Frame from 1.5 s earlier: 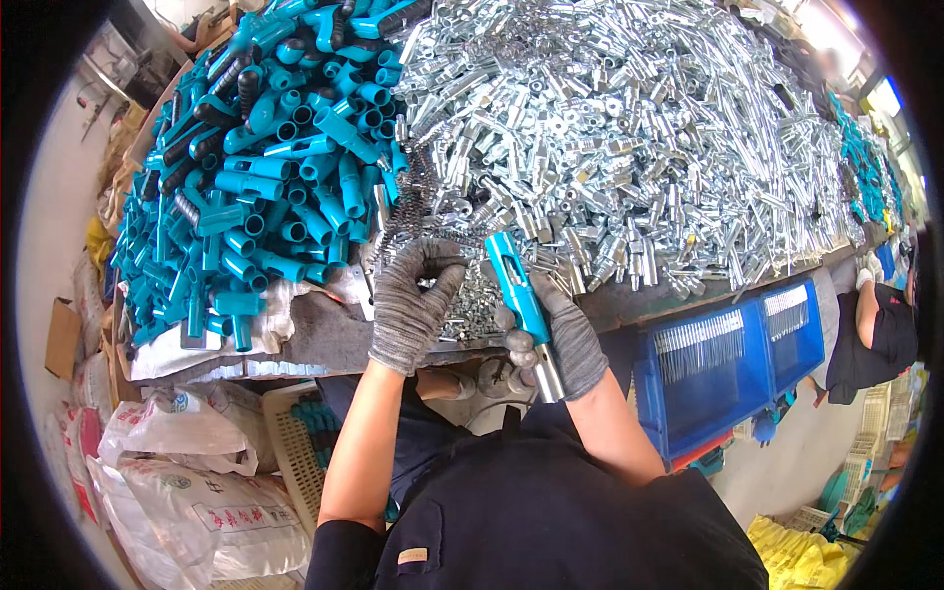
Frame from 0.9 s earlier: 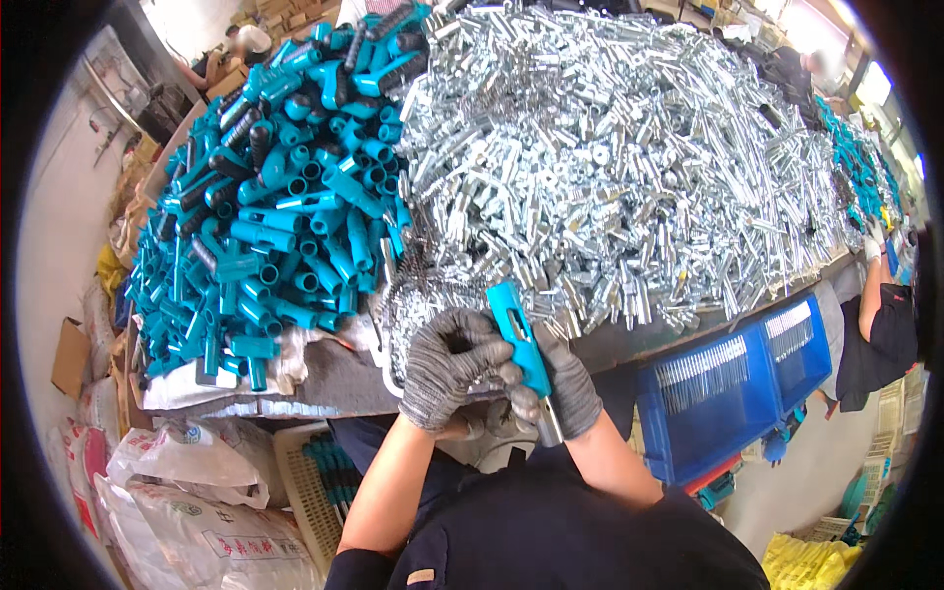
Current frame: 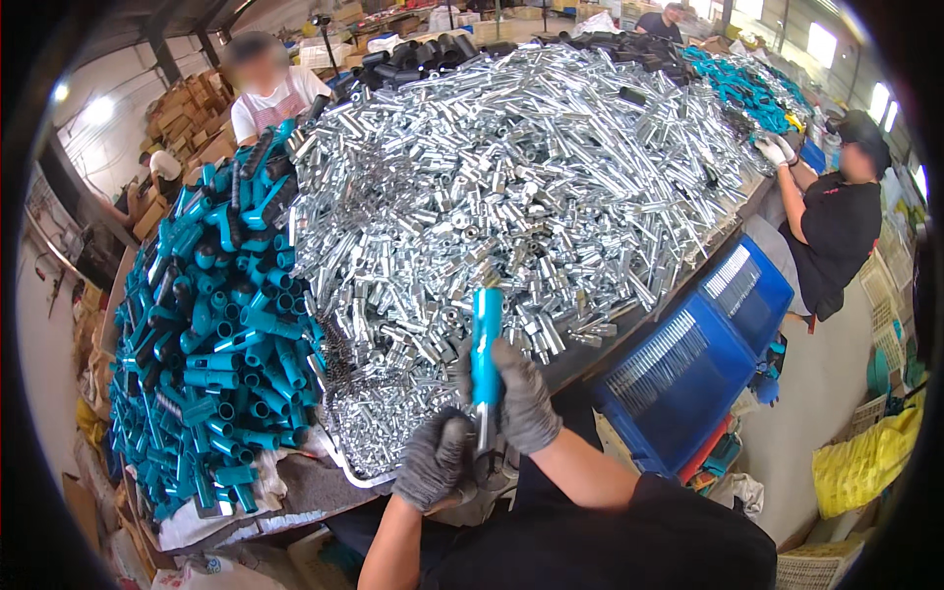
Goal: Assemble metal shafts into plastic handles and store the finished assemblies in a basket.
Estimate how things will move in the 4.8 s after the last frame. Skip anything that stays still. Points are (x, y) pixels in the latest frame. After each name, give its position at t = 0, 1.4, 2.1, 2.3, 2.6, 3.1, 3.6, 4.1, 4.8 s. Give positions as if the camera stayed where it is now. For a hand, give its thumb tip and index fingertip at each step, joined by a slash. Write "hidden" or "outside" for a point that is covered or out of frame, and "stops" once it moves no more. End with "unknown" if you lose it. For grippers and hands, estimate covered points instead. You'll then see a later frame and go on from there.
teal slotted tube with metal end: (485, 366) (449, 53) (471, 468) (470, 494) (448, 468) (453, 451) (452, 456) (459, 446) (457, 449)
black grip sleeve: hidden hidden (419, 453) (439, 477) (415, 447) (418, 414) (421, 435) (422, 420) (421, 418)
teal angled handle with black grip: hidden hidden hidden hidden hidden hidden hidden (188, 297) (294, 374)
left hand: (465, 424)/(464, 425) (420, 432)/(411, 429) (401, 429)/(404, 423) (422, 450)/(421, 442) (393, 420)/(391, 410) (294, 357)/(285, 354) (393, 420)/(403, 387) (216, 313)/(190, 300) (270, 393)/(265, 362)
right hand: (500, 345)/(468, 349) (449, 27)/(439, 43) (474, 464)/(471, 465) (448, 477)/(443, 481) (409, 441)/(414, 456) (418, 430)/(422, 442) (419, 464)/(420, 451) (418, 443)/(435, 442) (414, 447)/(426, 441)

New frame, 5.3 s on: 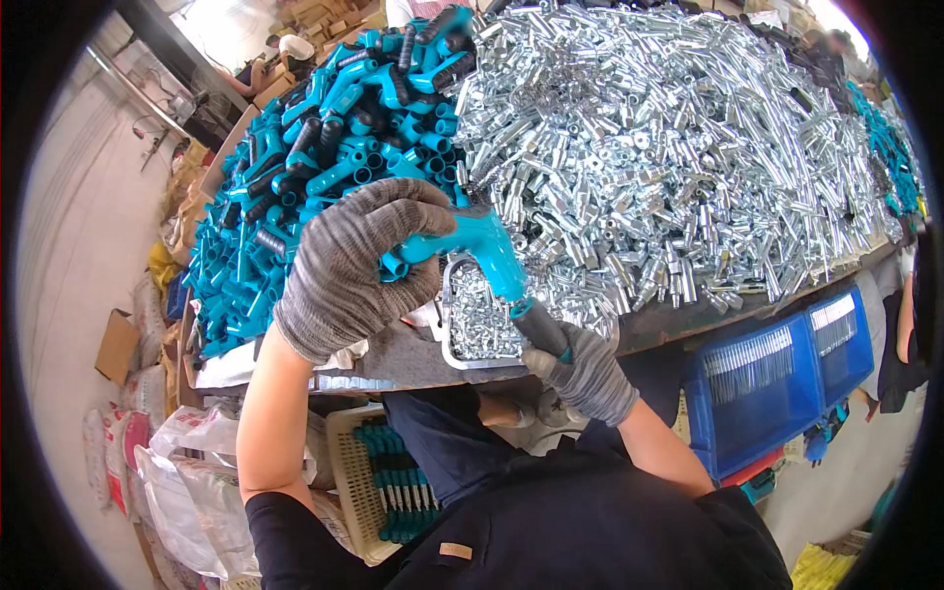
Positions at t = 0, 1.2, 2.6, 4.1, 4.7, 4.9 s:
teal slotted tube with metal end: (572, 363) (578, 336) (555, 396) (556, 375) stops
black grip sleeve: (541, 330) (543, 305) (516, 377) (538, 324) (530, 327) (536, 323)
teal angled handle with black grip: (475, 236) (484, 258) (456, 321) (505, 243) (496, 261) (502, 256)
left hand: (427, 264)/(446, 219) (504, 227)/(454, 246) (488, 208)/(525, 210) (498, 311)/(513, 296) (518, 331)/(539, 320) (526, 330)/(545, 319)
right hand: (528, 358)/(539, 342) (534, 331)/(561, 311) (536, 392)/(519, 376) (547, 346)/(539, 363) (554, 336)/(534, 357) (558, 335)/(540, 357)

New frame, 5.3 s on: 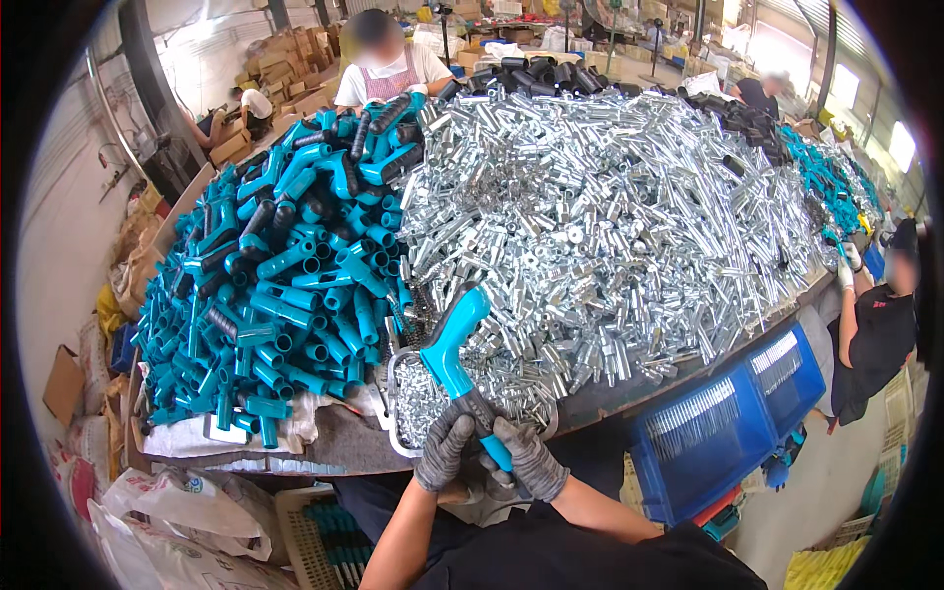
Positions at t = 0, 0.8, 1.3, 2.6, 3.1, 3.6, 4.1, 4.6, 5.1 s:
teal slotted tube with metal end: (497, 453) (483, 446) (482, 460) (463, 460) (557, 441) (632, 419) (605, 410) (597, 421) (604, 443)
black grip sleeve: (476, 412) (469, 398) (496, 422) (468, 397) (533, 382) (680, 443) (652, 413) (645, 417) (658, 433)
teal angled handle with black grip: (443, 351) (447, 315) (546, 354) (476, 311) (549, 289) (745, 468) (700, 413) (683, 408) (705, 418)
small metal nozzle fitting: hidden hidden hidden hidden hidden hidden (454, 330) (508, 421) (507, 451)
left hand: (467, 419)/(486, 408) (465, 404)/(479, 390) (507, 434)/(493, 405) (449, 382)/(487, 399) (546, 391)/(535, 366) (492, 347)/(476, 340) (458, 345)/(456, 334) (505, 430)/(503, 411) (505, 435)/(512, 461)
right hand: (500, 419)/(484, 442) (498, 423)/(489, 429) (503, 441)/(496, 434) (546, 407)/(544, 397) (520, 468)/(513, 448) (587, 402)/(588, 393) (563, 408)/(551, 387) (551, 425)/(540, 408) (550, 459)/(541, 430)

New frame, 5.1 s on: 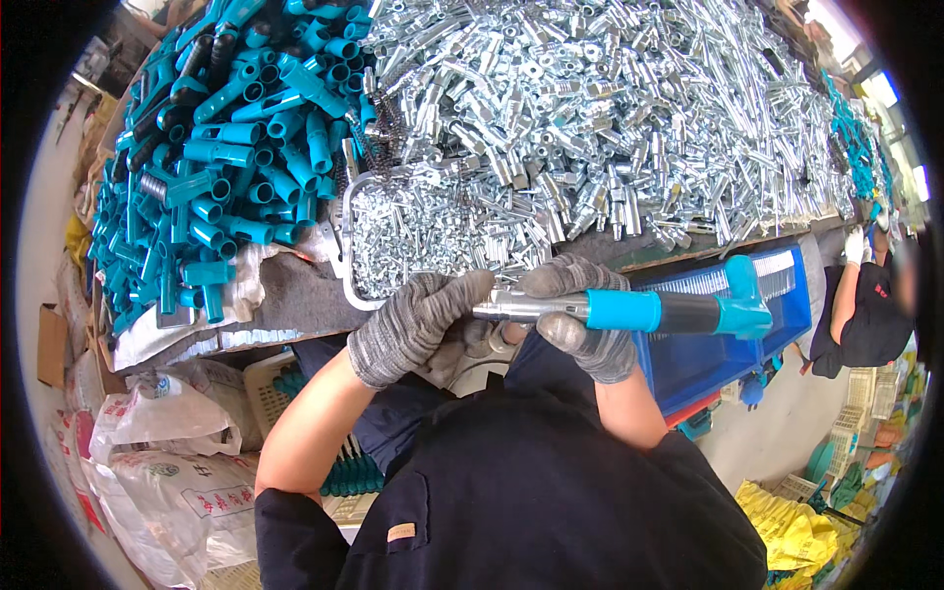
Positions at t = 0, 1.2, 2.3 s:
teal slotted tube with metal end: (617, 310) (618, 290) (601, 293)
black grip sleeve: (687, 313) (672, 287) (659, 292)
teal angled handle with black grip: (746, 310) (713, 286) (711, 291)
small metal nozzle fitting: (488, 307) (509, 303) (498, 299)
left hand: (487, 284)/(494, 320) (514, 334)/(498, 274) (517, 329)/(506, 290)
right hand: (546, 322)/(535, 280) (560, 292)/(541, 274) (551, 294)/(524, 279)

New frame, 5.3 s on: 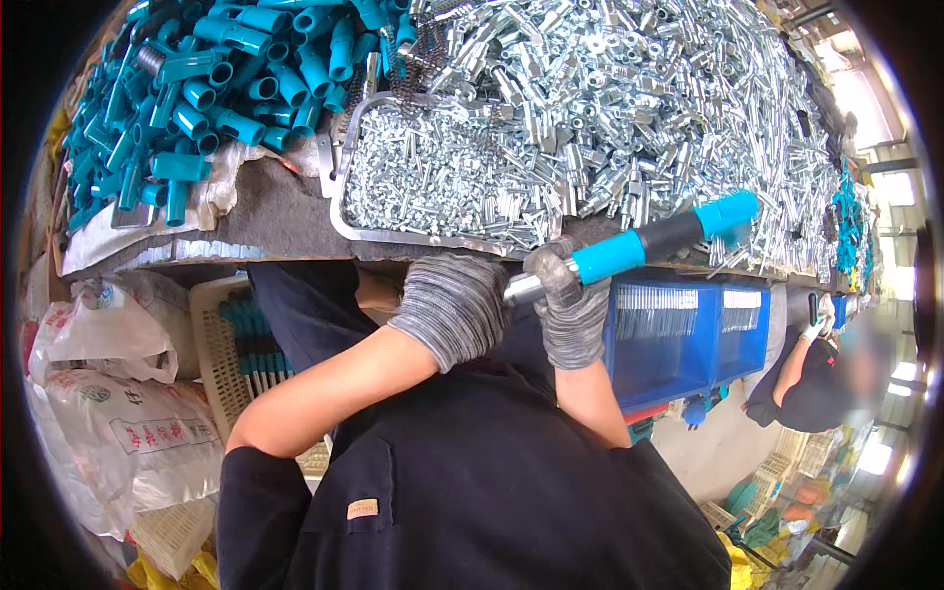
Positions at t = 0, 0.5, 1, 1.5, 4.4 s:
teal slotted tube with metal end: (603, 260) (457, 302) (447, 301) (434, 302) (270, 405)
black grip sleeve: (670, 236) (499, 307) (461, 304) (443, 306) (271, 420)
teal angled handle with black grip: (733, 211) (559, 316) (489, 310) (463, 313) (274, 445)
small metal nozzle fitting: (512, 294) (413, 296) (426, 297) (416, 295) (263, 362)
left hand: (516, 309)/(501, 309) (409, 307)/(409, 297) (400, 291)/(400, 268) (388, 292)/(388, 272) (245, 403)/(239, 391)
right hand: (544, 268)/(539, 262) (547, 325)/(545, 306) (482, 322)/(492, 307) (459, 324)/(472, 311) (485, 278)/(468, 285)

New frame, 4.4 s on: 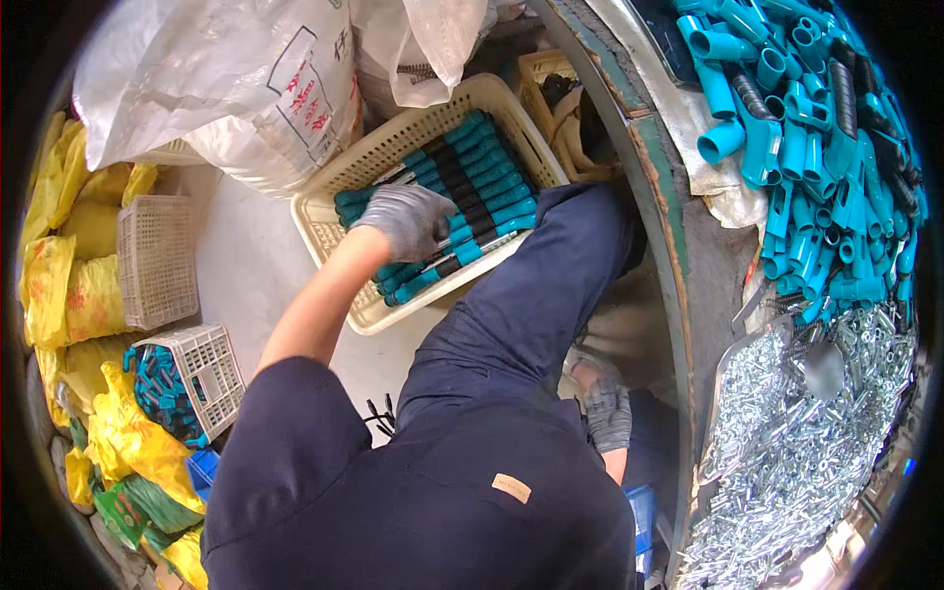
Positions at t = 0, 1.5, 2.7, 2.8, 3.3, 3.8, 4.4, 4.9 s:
hollow metal barrel: hidden (806, 386) (828, 365) (803, 350) (748, 295) (771, 345) (786, 416) (739, 469)
long stepped metal shaft: hidden hidden hidden hidden hidden (807, 434) (751, 429) (757, 471)
left hand: (431, 230)/(438, 213) (736, 398)/(764, 381) (776, 392)/(801, 351) (783, 376)/(803, 327) (751, 302)/(756, 279) (770, 351)/(777, 332) (797, 429)/(794, 394) (745, 478)/(731, 463)
right hand: (619, 389)/(608, 377) (804, 392)/(814, 391) (829, 365)/(827, 356) (807, 366)/(809, 345) (836, 377)/(848, 367) (832, 468)/(822, 446) (750, 452)/(733, 437) (762, 469)/(765, 452)

